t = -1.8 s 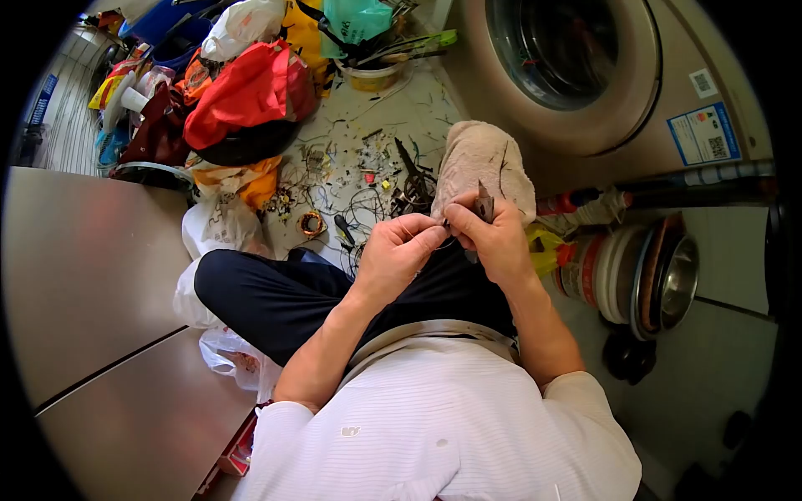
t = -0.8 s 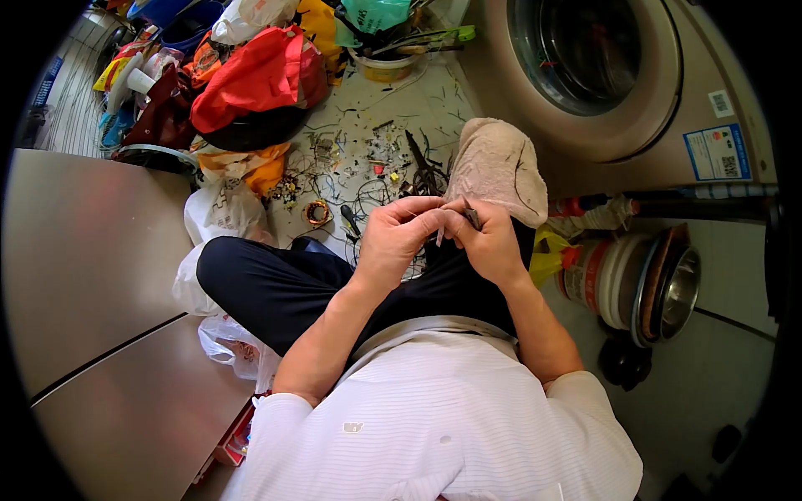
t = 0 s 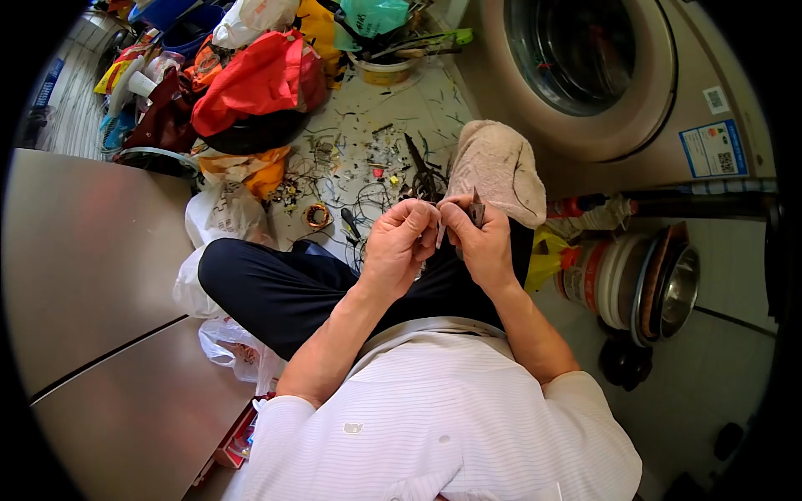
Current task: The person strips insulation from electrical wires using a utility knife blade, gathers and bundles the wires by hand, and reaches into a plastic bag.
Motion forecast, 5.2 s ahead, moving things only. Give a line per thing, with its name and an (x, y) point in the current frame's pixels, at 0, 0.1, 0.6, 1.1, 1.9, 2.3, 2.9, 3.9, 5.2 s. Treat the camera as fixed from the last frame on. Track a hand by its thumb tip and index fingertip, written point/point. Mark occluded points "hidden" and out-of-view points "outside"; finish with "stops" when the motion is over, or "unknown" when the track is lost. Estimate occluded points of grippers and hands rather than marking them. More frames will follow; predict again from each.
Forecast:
metal utility knife: (475, 213) (472, 214) (463, 215) (580, 180) (537, 190) (631, 249) (632, 244) (557, 192) (553, 192)
thin black wire: (439, 213) (438, 213) (427, 208) (488, 218) (484, 239) (556, 243) (560, 242) hidden hidden
bare copper strand: hidden hidden hidden hidden (490, 259) (242, 183) (297, 155) (246, 352) hidden
left hand: (418, 204)/(430, 217) (417, 206)/(429, 219) (412, 191)/(420, 208) (418, 252)/(416, 261) (446, 279)/(411, 309) (200, 198)/(212, 244) (232, 171)/(244, 215) (237, 347)/(240, 351) (218, 337)/(218, 330)
right hand: (446, 209)/(440, 212) (443, 210)/(439, 215) (434, 211)/(434, 221) (568, 153)/(562, 166) (538, 152)/(534, 163) (642, 227)/(637, 232) (645, 218)/(639, 222) (538, 185)/(540, 197) (534, 186)/(536, 196)

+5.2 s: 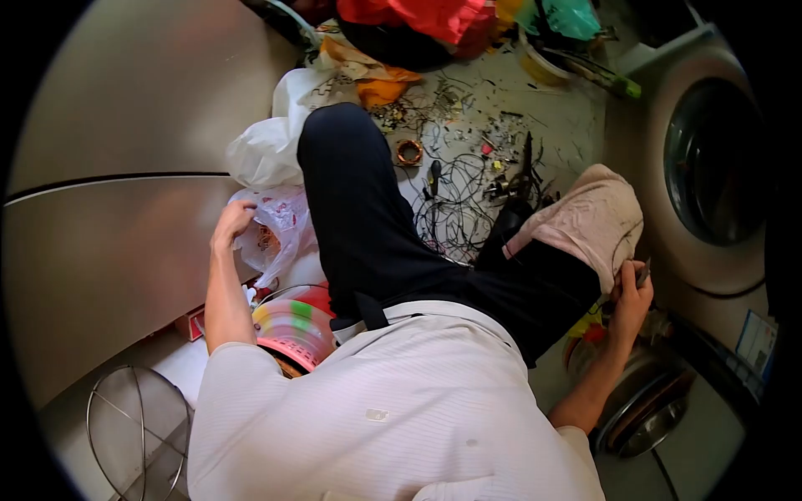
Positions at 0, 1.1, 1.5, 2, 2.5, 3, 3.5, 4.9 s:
metal utility knife: (640, 277) (643, 292) (646, 314) (626, 288) (632, 228) (554, 35) (526, 32) (543, 54)
short thin dark wire: hidden hidden hidden hidden (597, 203) (500, 28) (490, 35) (515, 56)
left hand: (250, 211)/(252, 204) (474, 219)/(500, 194) (478, 254)/(477, 254) (448, 271)/(443, 269) (578, 190)/(576, 196) (483, 13)/(492, 20) (490, 36)/(490, 46) (504, 60)/(508, 67)
right hand: (629, 260)/(625, 270) (633, 274)/(627, 283) (637, 296)/(628, 300) (620, 276)/(628, 275) (613, 213)/(608, 218) (522, 33)/(522, 41) (506, 22)/(502, 31) (529, 38)/(527, 48)

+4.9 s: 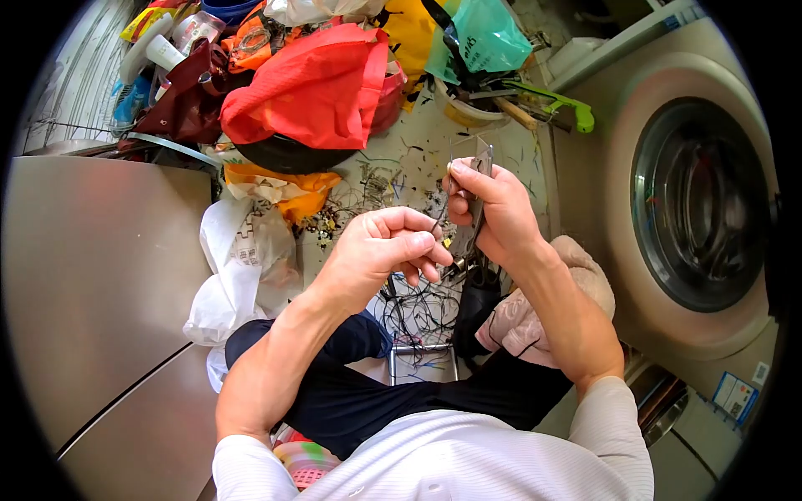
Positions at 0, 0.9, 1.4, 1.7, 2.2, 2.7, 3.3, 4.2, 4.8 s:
metal utility knife: (480, 185) (463, 208) (459, 207) (452, 213) (445, 228) (436, 237) (451, 224) (477, 206) (619, 165)
short thin dark wire: (442, 210) (426, 223) (429, 224) (424, 190) (428, 204) (419, 203) (417, 214) (441, 234) hidden
left hand: (430, 239)/(437, 232) (416, 221)/(422, 232) (420, 222)/(423, 233) (426, 227)/(425, 240) (422, 207)/(427, 199) (408, 194)/(401, 182) (412, 197)/(400, 181) (428, 234)/(425, 242) (402, 333)/(400, 320)
right hand: (458, 163)/(458, 179) (433, 217)/(441, 218) (441, 214)/(448, 210) (439, 219)/(452, 213) (428, 231)/(437, 227) (416, 248)/(420, 246) (417, 233)/(428, 224) (449, 203)/(455, 219) (609, 130)/(593, 127)

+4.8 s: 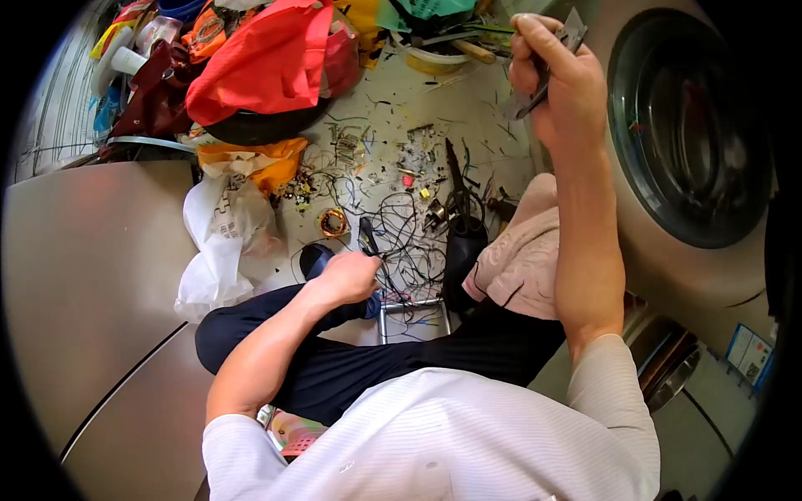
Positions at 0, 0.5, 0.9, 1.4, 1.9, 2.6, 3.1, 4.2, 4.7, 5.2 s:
metal utility knife: (555, 59) (541, 116) (547, 92) (529, 91) (505, 88) (501, 103) (499, 103) (479, 144) (489, 153) (490, 157)
tangled bundle of black wires: (403, 250) (403, 250) (403, 250) (407, 264) (405, 253) (396, 223) (396, 223) (409, 262) (408, 242) (435, 251)
left hand: (373, 286)/(371, 273) (385, 249)/(384, 226) (397, 266)/(400, 255) (414, 273)/(415, 271) (400, 261)/(402, 257) (322, 176)/(311, 152) (337, 178)/(349, 156) (404, 286)/(406, 281) (405, 220)/(403, 226) (418, 211)/(418, 218)
right hand: (529, 21)/(514, 23) (517, 53)/(518, 70) (508, 85)/(504, 89) (490, 90)/(490, 98) (467, 92)/(469, 102) (466, 102)/(470, 105) (465, 106)/(469, 105) (453, 141)/(460, 130) (472, 149)/(482, 143) (491, 162)/(501, 153)

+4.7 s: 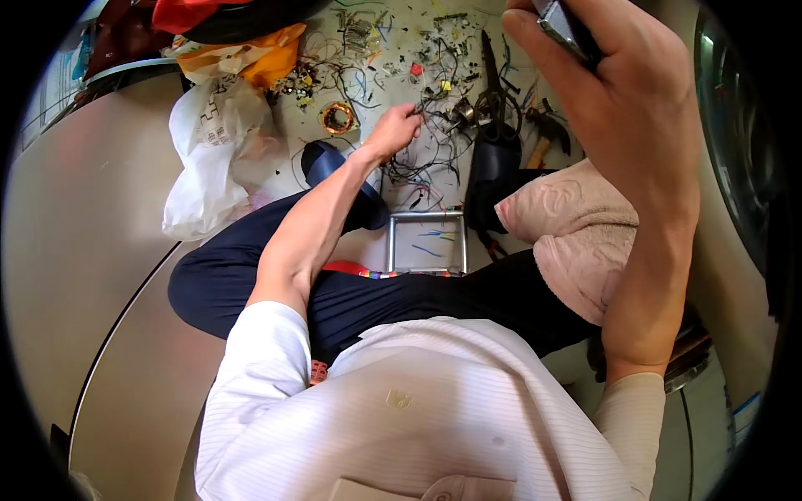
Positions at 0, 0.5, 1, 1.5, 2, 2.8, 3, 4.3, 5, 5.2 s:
metal utility knife: (564, 30) (618, 67) (600, 79) (512, 89) (427, 160) (442, 49) (469, 122) hidden hidden (442, 165)
tangled bundle of black wires: (420, 150) (443, 190) (461, 308) (320, 467) (213, 440) (161, 227) (152, 162) (226, 138) (175, 142) (165, 147)
small red wire piece: (420, 200) (420, 200) (420, 200) (420, 200) (420, 200) (420, 200) (420, 200) hidden (406, 174) (402, 165)
left hand: (425, 119)/(421, 126) (437, 110)/(438, 119) (390, 98)/(399, 102) (108, 105)/(219, 25) (154, 42)/(184, 41) (158, 101)/(181, 82) (91, 98)/(103, 89) (75, 155)/(98, 108) (78, 126)/(85, 113) (69, 137)/(75, 124)
right hand: (532, 18)/(552, 10) (570, 44)/(596, 31) (551, 54)/(580, 48) outside/(374, 19) (345, 159)/(358, 159) (420, 46)/(409, 61) (442, 92)/(446, 104) (416, 175)/(419, 164) (415, 161)/(414, 159) (405, 123)/(406, 121)

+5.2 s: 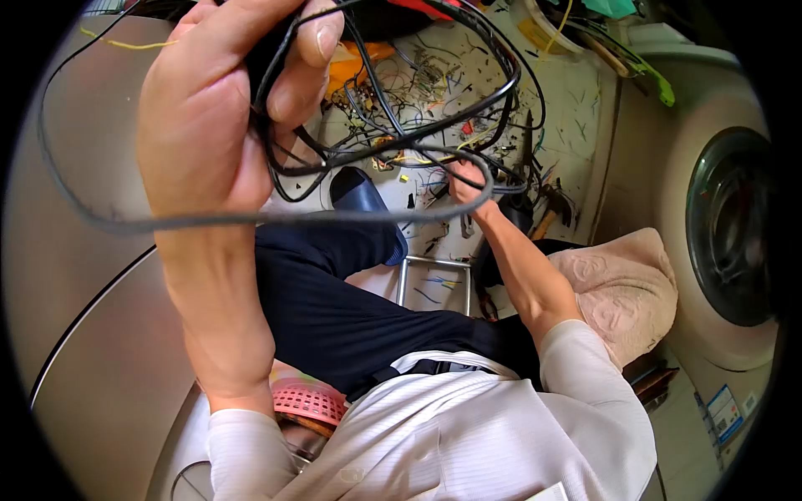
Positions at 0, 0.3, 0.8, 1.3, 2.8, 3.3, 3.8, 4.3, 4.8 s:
tangled bundle of black wires: (363, 106) (366, 81) (326, 59) (521, 142) (561, 178) (604, 185) (649, 111) (491, 166) (545, 137)
small red wire piece: (443, 212) (444, 197) (446, 171) (570, 210) hidden (591, 278) (641, 285) hidden hidden
left hand: outside outside outside (560, 115)/(544, 109) (583, 162)/(576, 151) (630, 190)/(626, 194) (673, 37)/(674, 80) (459, 164)/(483, 144) (530, 87)/(539, 82)
right hand: (453, 174)/(453, 172) (441, 170)/(445, 159) (456, 167)/(462, 173) (552, 164)/(539, 167) (649, 145)/(622, 155) (688, 140)/(658, 131) (610, 109)/(539, 108) (655, 230)/(636, 231) (530, 177)/(521, 203)

